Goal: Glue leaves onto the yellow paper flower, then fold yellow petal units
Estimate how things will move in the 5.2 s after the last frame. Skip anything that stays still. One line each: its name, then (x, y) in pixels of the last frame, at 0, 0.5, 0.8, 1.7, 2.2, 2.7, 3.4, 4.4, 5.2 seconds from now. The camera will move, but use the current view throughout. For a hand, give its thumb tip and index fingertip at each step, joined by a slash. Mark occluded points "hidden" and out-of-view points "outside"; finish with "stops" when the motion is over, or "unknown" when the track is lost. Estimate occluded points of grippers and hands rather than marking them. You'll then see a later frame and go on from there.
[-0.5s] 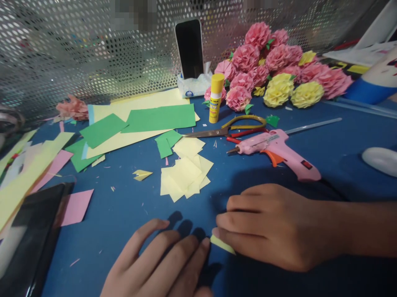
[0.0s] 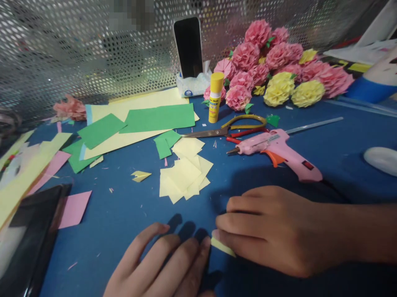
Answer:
folded yellow paper petal: (223, 247) (221, 246) (219, 247) (226, 248) (227, 246) (227, 248) (227, 253) stops
right hand: (235, 242)/(224, 240) (228, 249)/(225, 238) (228, 247)/(219, 237) (244, 257)/(253, 258) (257, 258)/(262, 265) (233, 234)/(230, 238) (230, 269)/(231, 246) (239, 245)/(239, 247) (240, 241)/(239, 244)

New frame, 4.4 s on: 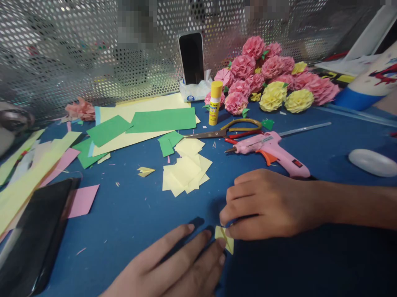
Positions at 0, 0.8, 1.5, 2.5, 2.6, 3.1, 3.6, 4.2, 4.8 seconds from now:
left hand: (214, 290)/(223, 261) (219, 286)/(227, 251) (222, 288)/(228, 256) (221, 286)/(230, 254) (221, 286)/(232, 255) (219, 267)/(235, 250) (221, 279)/(233, 257) (219, 288)/(234, 255) (229, 295)/(236, 259)
right hand: (233, 229)/(234, 233) (235, 225)/(234, 231) (229, 244)/(226, 234) (214, 244)/(221, 229) (214, 243)/(222, 230) (213, 244)/(223, 228) (216, 238)/(223, 231) (247, 260)/(232, 249) (241, 247)/(216, 229)

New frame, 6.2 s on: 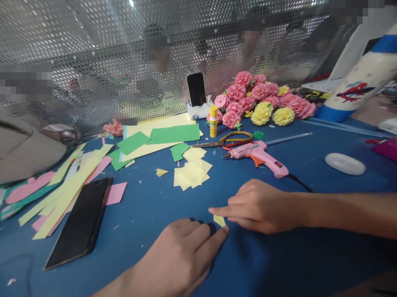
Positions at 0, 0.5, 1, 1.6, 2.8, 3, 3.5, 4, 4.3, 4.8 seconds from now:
folded yellow paper petal: (220, 220) (219, 218) (219, 217) (216, 213) (187, 185) stops
yellow paper square: (193, 172) (193, 172) (193, 172) (193, 172) (193, 172) (193, 172) (193, 170) (191, 170) (191, 165) (189, 158)
left hand: (215, 255)/(229, 233) (217, 248)/(229, 230) (215, 245)/(228, 228) (216, 238)/(225, 226) (177, 178)/(185, 174) (190, 172)/(183, 165) (194, 175)/(190, 166) (189, 169)/(187, 162) (184, 161)/(182, 159) (182, 153)/(179, 150)
right hand: (232, 220)/(211, 213) (233, 217)/(211, 213) (231, 217)/(209, 213) (230, 214)/(207, 210) (232, 219)/(231, 220) stops

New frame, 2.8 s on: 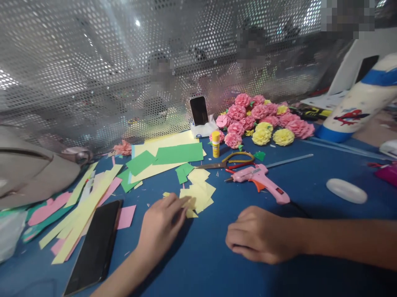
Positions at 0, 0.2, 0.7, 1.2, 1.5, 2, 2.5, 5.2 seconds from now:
yellow paper square: (200, 195) (200, 195) (198, 193) (196, 194) (196, 191) (195, 184) (197, 172) (234, 169)
left hand: (184, 205)/(190, 199) (196, 197)/(189, 190) (200, 199)/(195, 189) (194, 193)/(192, 186) (189, 188)/(187, 185) (187, 181)/(185, 176) (193, 171)/(198, 163) (235, 169)/(232, 160)

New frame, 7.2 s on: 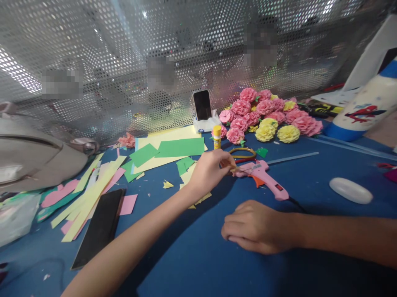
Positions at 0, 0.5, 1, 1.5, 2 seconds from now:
yellow paper square: (236, 168) (237, 170) (218, 225) (216, 232) (216, 235)
left hand: (237, 165)/(235, 157) (239, 167)/(237, 159) (205, 241)/(216, 243) (214, 248)/(215, 250) (217, 249)/(217, 250)
right hand: (233, 238)/(230, 241) (233, 238)/(230, 241) (232, 239)/(236, 240) (233, 237)/(209, 217) (227, 232)/(222, 229)

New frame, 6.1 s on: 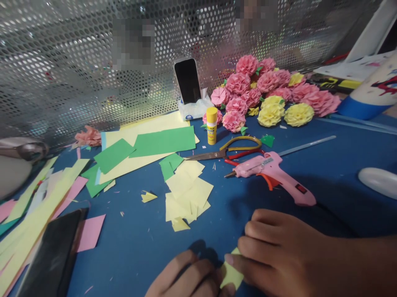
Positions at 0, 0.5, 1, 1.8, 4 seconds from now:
yellow paper square: (233, 271) (238, 267) (236, 278) (237, 281) (236, 283)
right hand: (248, 269)/(239, 265) (261, 257)/(257, 269) outside/(239, 253) (249, 271)/(260, 278) (255, 283)/(245, 279)

